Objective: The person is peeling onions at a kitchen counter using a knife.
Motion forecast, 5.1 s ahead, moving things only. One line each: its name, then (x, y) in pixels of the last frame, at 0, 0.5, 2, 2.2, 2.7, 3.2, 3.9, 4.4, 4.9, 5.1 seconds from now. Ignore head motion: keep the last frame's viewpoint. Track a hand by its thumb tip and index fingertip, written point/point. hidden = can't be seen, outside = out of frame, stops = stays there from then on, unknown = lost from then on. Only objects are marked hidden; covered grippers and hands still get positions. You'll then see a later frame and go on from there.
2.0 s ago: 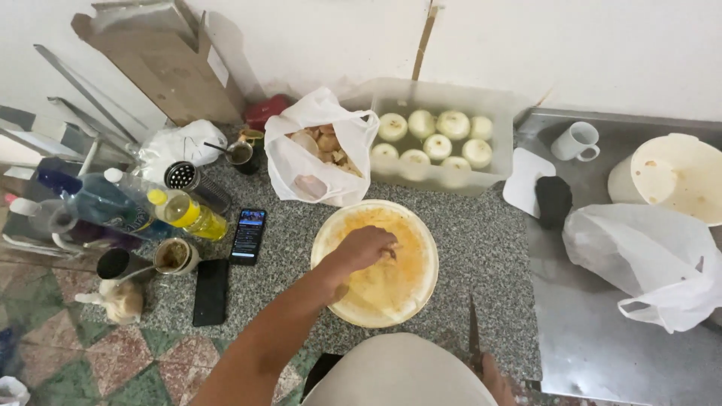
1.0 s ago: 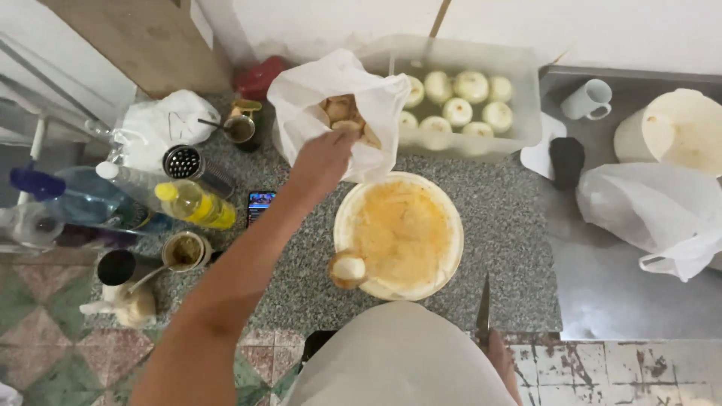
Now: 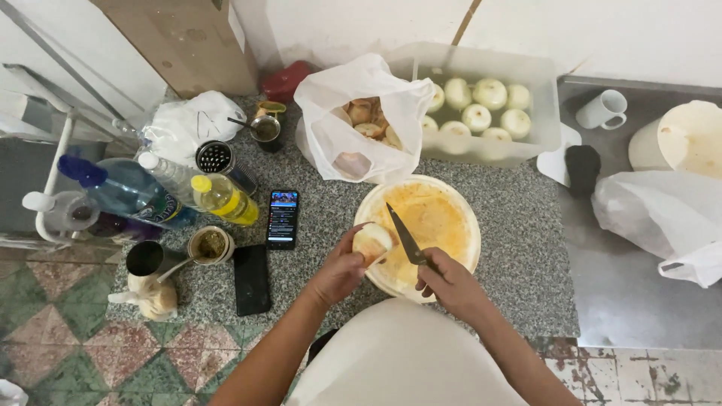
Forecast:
kitchen knife: (411, 246) (409, 239) (391, 253) (394, 251) (421, 230) (422, 232) (423, 240) (414, 244) stops
onion: (372, 242) (381, 238) (389, 233) (389, 233) (405, 251) (402, 261) (404, 262) (401, 264) stops
left hand: (364, 260)/(371, 224) (376, 257)/(379, 222) (397, 256)/(372, 220) (395, 256)/(373, 219) (390, 242)/(395, 228) (419, 254)/(396, 235) (391, 242)/(393, 238) (387, 250)/(387, 248) (401, 253)/(391, 246) (395, 262)/(390, 254)
right hand: (421, 267)/(415, 263) (413, 260)/(406, 262) (391, 266)/(412, 274) (395, 270)/(414, 270) (403, 280)/(410, 233) (405, 266)/(416, 249) (405, 276)/(419, 253) (396, 280)/(415, 254) (397, 286)/(413, 261) (395, 288)/(414, 259)

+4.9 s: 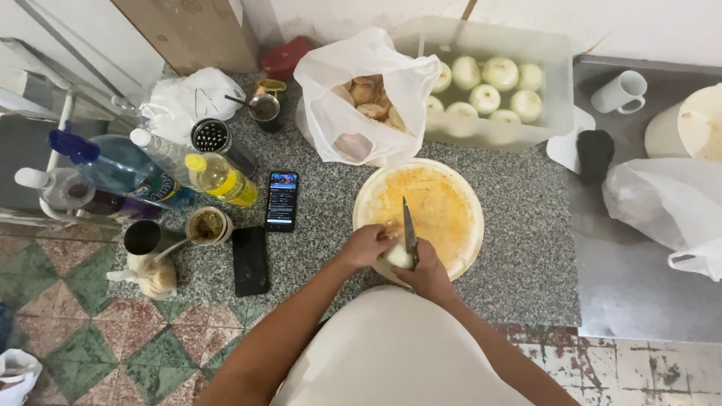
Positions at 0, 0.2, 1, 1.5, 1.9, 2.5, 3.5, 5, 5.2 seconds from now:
kitchen knife: (410, 233) (409, 234) (428, 238) (449, 243) (463, 250) (455, 242) (430, 221) (414, 222) (442, 211)
onion: (399, 254) (400, 256) (409, 256) (424, 258) (444, 244) (435, 227) (404, 221) (393, 216) (400, 225)
piece of onion skin: (391, 230) (392, 233) (384, 240) (369, 194) (373, 92) (369, 99) stops
left hand: (398, 239)/(389, 232) (392, 248)/(387, 240) (380, 241)/(377, 227) (363, 190)/(362, 178) (368, 122)/(367, 69) (425, 222)/(435, 200) (410, 248)/(403, 196) (406, 233)/(385, 201) (397, 220)/(389, 206)
right hand: (393, 273)/(411, 248) (392, 274)/(412, 246) (403, 275)/(420, 241) (425, 259)/(436, 245) (461, 242)/(439, 252) (463, 223)/(433, 240) (424, 233)/(437, 251) (416, 234)/(423, 253) (430, 235)/(432, 232)

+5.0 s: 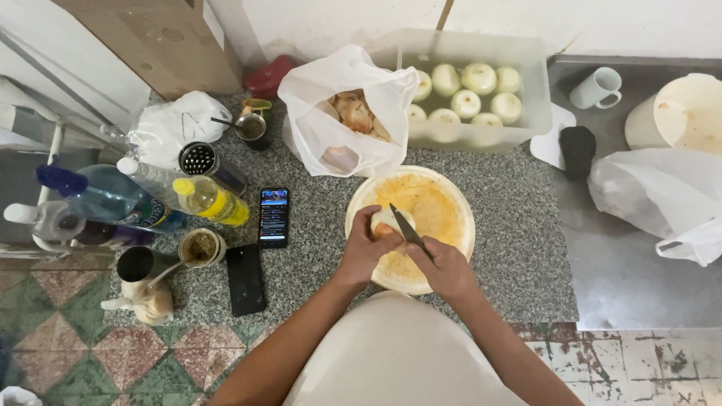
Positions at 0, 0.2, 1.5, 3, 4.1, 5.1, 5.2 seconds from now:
kitchen knife: (408, 231) (435, 219) (484, 269) (488, 219) (534, 222) (525, 234) (513, 223)
onion: (387, 227) (394, 235) (463, 250) (470, 214) (465, 194) hidden hidden
piece of onion skin: hidden hidden (388, 214) (329, 112) stops
small pale onion trimming: hidden hidden hidden hidden (514, 231) (508, 244) (496, 231)
left hand: (401, 243)/(378, 212) (391, 231)/(383, 217) (386, 196)/(385, 195) (478, 237)/(460, 192) (476, 205)/(452, 173) (449, 111)/(454, 102) (430, 120)/(435, 113)
right hand: (411, 243)/(419, 261) (424, 243)/(426, 240) (465, 269)/(468, 237) (487, 237)/(489, 234) (526, 236)/(531, 255) (522, 244)/(513, 256) (508, 231)/(508, 248)

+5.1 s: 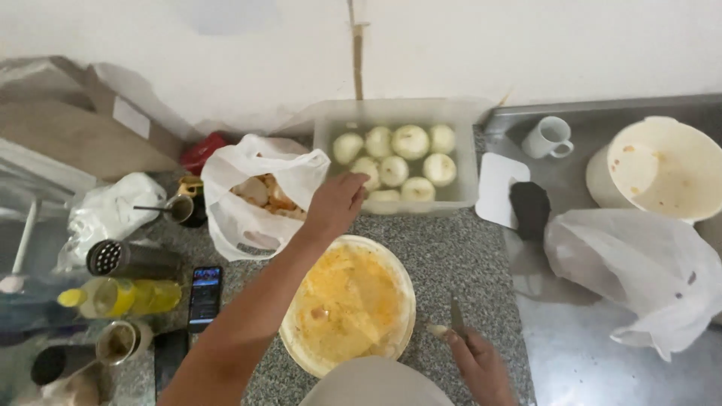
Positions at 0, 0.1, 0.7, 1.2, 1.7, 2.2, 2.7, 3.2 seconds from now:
kitchen knife: (457, 318) (438, 308) (253, 177) (300, 160) (304, 172) (311, 202) (319, 201) (375, 204)
white plastic bag of onion peels: (262, 196) (262, 196) (261, 201) (244, 202) (217, 208) (227, 215) (233, 211) (267, 217)
small pale onion trimming: (438, 330) (420, 318) hidden hidden hidden hidden hidden hidden
left hand: (361, 190)/(368, 178) (337, 204)/(344, 195) (230, 232)/(211, 219) (184, 226)/(171, 198) (138, 241)/(143, 213) (313, 322)/(330, 311) (260, 224)/(260, 207) (208, 263)/(202, 240)
right hand: (450, 332)/(445, 343) (431, 320)/(435, 338) (275, 197)/(265, 177) (292, 186)/(306, 174) (280, 197)/(297, 182) (289, 218)/(297, 212) (296, 218)/(300, 202) (351, 216)/(355, 208)

